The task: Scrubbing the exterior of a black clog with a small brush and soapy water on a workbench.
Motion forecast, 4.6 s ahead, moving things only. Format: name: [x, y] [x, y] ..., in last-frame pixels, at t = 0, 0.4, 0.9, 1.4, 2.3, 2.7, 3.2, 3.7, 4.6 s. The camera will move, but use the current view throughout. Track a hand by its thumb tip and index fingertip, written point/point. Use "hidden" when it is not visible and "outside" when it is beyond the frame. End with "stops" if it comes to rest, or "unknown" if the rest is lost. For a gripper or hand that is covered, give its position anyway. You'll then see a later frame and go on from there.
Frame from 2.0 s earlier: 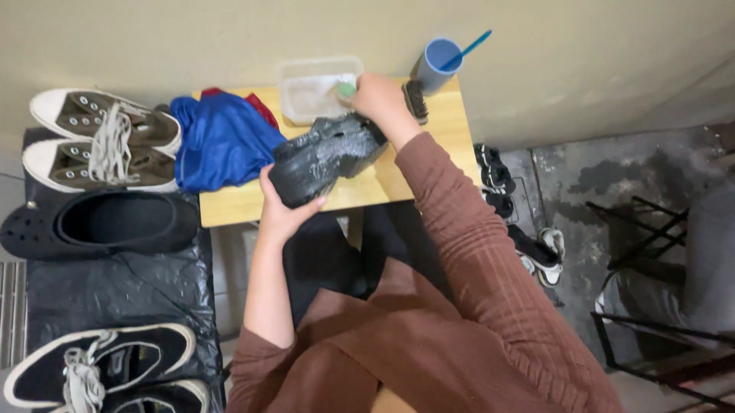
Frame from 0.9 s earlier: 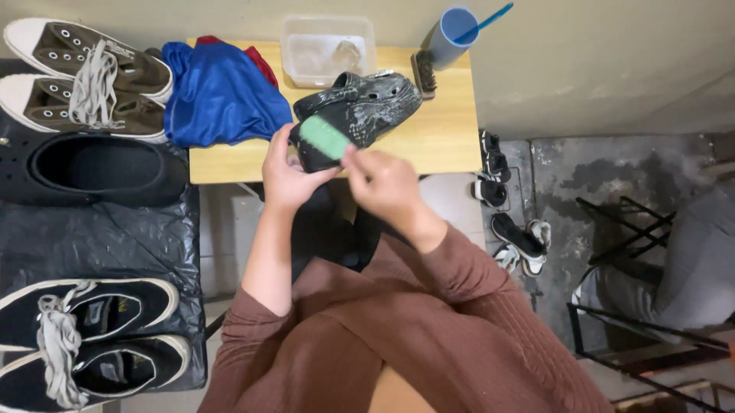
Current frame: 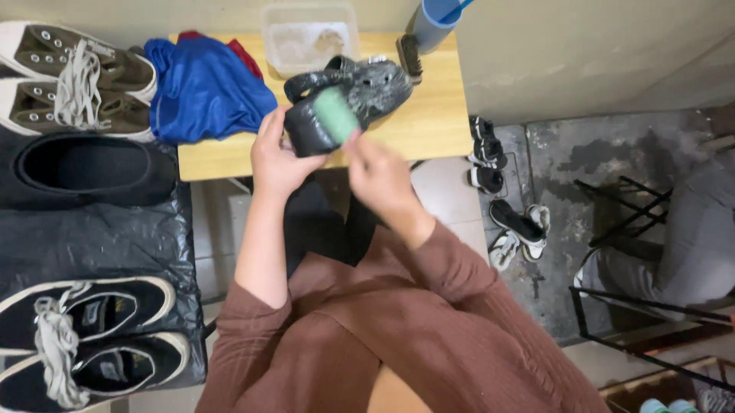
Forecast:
small green scrub brush: [336, 117] [336, 136] [339, 98] [328, 130] [317, 123] [315, 114] [328, 149] [370, 108] [340, 127]
right hand: [352, 151]/[352, 150] [350, 161]/[352, 168] [349, 126]/[351, 130] [349, 156]/[352, 151] [340, 155]/[339, 149] [339, 147]/[336, 137] [345, 171]/[350, 183] [381, 133]/[382, 134] [343, 159]/[346, 153]

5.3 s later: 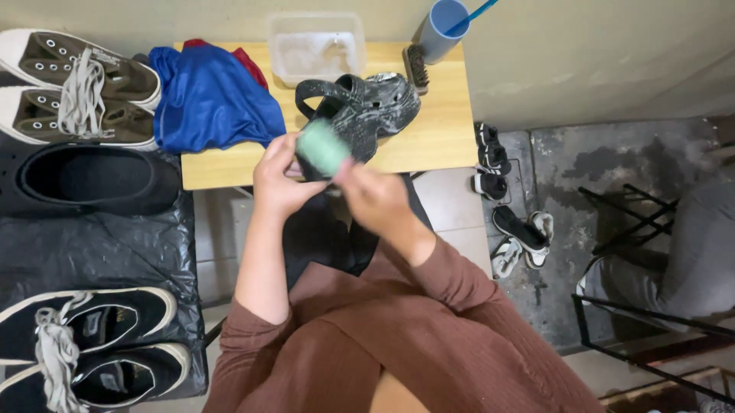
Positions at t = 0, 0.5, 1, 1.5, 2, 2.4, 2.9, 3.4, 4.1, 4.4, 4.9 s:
soapy black clog with charms: [359, 118] [346, 122] [350, 110] [359, 118] [347, 114] [345, 112] [338, 118] [349, 120] [355, 119] [357, 119] [350, 125]
small green scrub brush: [325, 150] [367, 125] [350, 140] [325, 150] [343, 140] [348, 138] [350, 128] [351, 139] [332, 158] [316, 162] [359, 122]
left hand: [326, 178]/[303, 135] [324, 180]/[292, 133] [327, 175]/[287, 130] [331, 180]/[303, 135] [323, 177]/[284, 131] [326, 175]/[283, 132] [316, 179]/[282, 132] [314, 182]/[291, 138] [330, 178]/[304, 135] stops
right hand: [336, 176]/[345, 188] [378, 145]/[382, 154] [361, 174]/[365, 171] [343, 168]/[355, 177] [356, 169]/[358, 176] [366, 165]/[367, 168] [356, 155]/[357, 160] [366, 163]/[370, 165] [349, 183]/[354, 190] [335, 191]/[342, 190] [371, 149]/[372, 150]

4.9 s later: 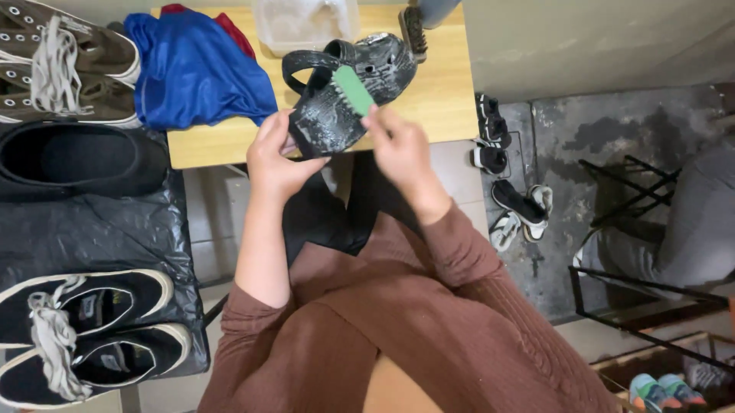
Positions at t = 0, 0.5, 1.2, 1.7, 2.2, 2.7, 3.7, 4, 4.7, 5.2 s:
soapy black clog with charms: [345, 96] [354, 96] [343, 93] [339, 95] [322, 88] [321, 90] [321, 97] [324, 91] [324, 91] [329, 96]
small green scrub brush: [354, 92] [345, 90] [362, 96] [346, 114] [368, 91] [378, 83] [390, 79] [382, 80] [402, 60] [386, 83]
left hand: [327, 156]/[295, 110] [322, 154]/[300, 116] [324, 156]/[279, 107] [306, 159]/[273, 109] [286, 134]/[246, 92] [296, 123]/[249, 98] [307, 127]/[255, 101] [304, 123]/[258, 101] [310, 128]/[256, 99] [311, 126]/[261, 99]
right hand: [366, 122]/[368, 123] [362, 114]/[365, 118] [372, 125]/[375, 130] [358, 138]/[360, 142] [378, 119]/[379, 121] [385, 109]/[389, 106] [400, 104]/[399, 107] [391, 108]/[388, 101] [404, 89]/[406, 92] [393, 109]/[395, 114]

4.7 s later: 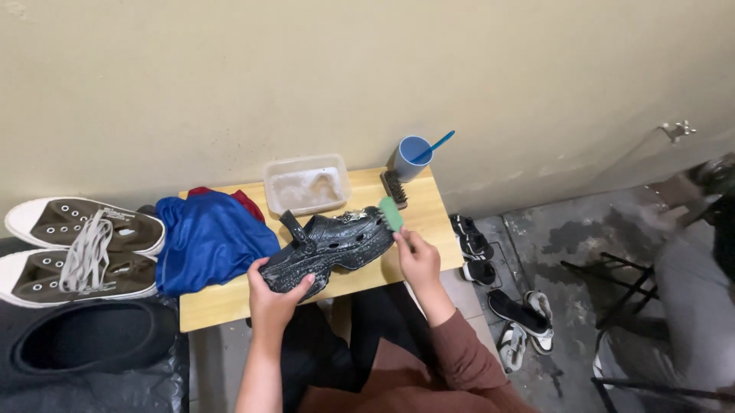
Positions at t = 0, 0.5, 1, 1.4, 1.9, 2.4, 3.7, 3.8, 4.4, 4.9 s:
small green scrub brush: [392, 216] [380, 234] [377, 227] [371, 231] [382, 230] [369, 246] [361, 263] [397, 233] [375, 201] [329, 189]
left hand: [316, 279]/[268, 259] [317, 277]/[271, 257] [319, 275]/[272, 254] [320, 281]/[270, 260] [320, 282]/[269, 261] [320, 282]/[269, 262] [315, 281]/[268, 263] [315, 284]/[267, 267] [314, 297]/[276, 285] [337, 271]/[329, 256]
right hand: [396, 238]/[398, 240] [389, 255]/[391, 259] [382, 249]/[384, 256] [382, 253]/[383, 251] [387, 252]/[382, 250] [383, 267]/[383, 269] [376, 282]/[377, 285] [403, 254]/[404, 255] [390, 215]/[392, 222] [344, 194]/[343, 197]

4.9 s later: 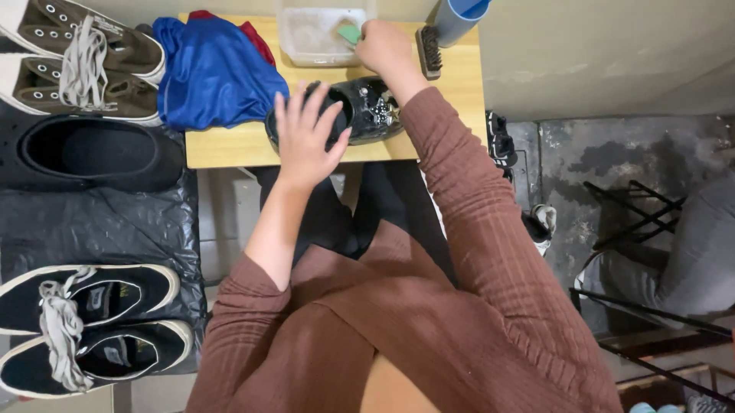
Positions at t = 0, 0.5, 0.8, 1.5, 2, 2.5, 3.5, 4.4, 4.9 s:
small green scrub brush: [350, 34] [404, 51] [415, 105] [404, 93] [404, 102] [408, 115] [398, 81] [364, 130] [364, 113]
left hand: [346, 126]/[339, 107] [324, 135]/[324, 127] [366, 119]/[348, 119] [365, 121]/[344, 133] [365, 122]/[344, 133] [365, 122]/[344, 133] [349, 116]/[344, 109] [349, 110]/[346, 103] [340, 109]/[342, 101]
right hand: [367, 44]/[365, 48] [422, 67]/[425, 76] [426, 127]/[423, 131] [406, 120]/[409, 112] [406, 129]/[408, 122] [410, 143]/[412, 134] [398, 105]/[400, 102] [360, 161]/[364, 153] [359, 146]/[366, 132]

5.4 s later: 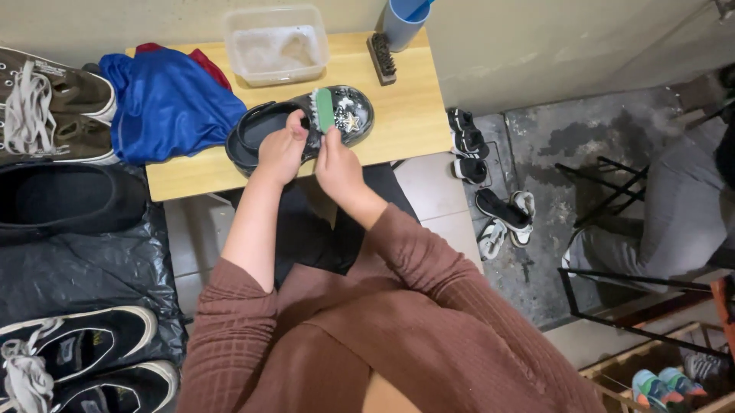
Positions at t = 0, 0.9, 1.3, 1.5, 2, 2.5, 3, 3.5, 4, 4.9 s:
soapy black clog with charms: [301, 126] [301, 127] [302, 132] [306, 137] [308, 142] [307, 141] stops
small green scrub brush: [325, 111] [338, 148] [380, 113] [344, 106] [352, 124] [327, 129] [312, 131] [335, 128] [355, 119] [342, 135]
left hand: [293, 121]/[304, 114] [326, 134]/[304, 118] [328, 143]/[310, 134] [339, 161]/[322, 159] [344, 173]/[325, 170] [343, 172]/[320, 166] [341, 180]/[320, 165] [343, 170]/[319, 167] [341, 165]/[317, 164] [332, 157]/[313, 153]
right hand: [320, 141]/[326, 133] [351, 173]/[347, 159] [388, 136]/[390, 130] [359, 124]/[357, 117] [371, 141]/[367, 136] [337, 153]/[339, 148] [328, 151]/[329, 149] [349, 152]/[349, 146] [361, 144]/[364, 141] [339, 163]/[344, 163]

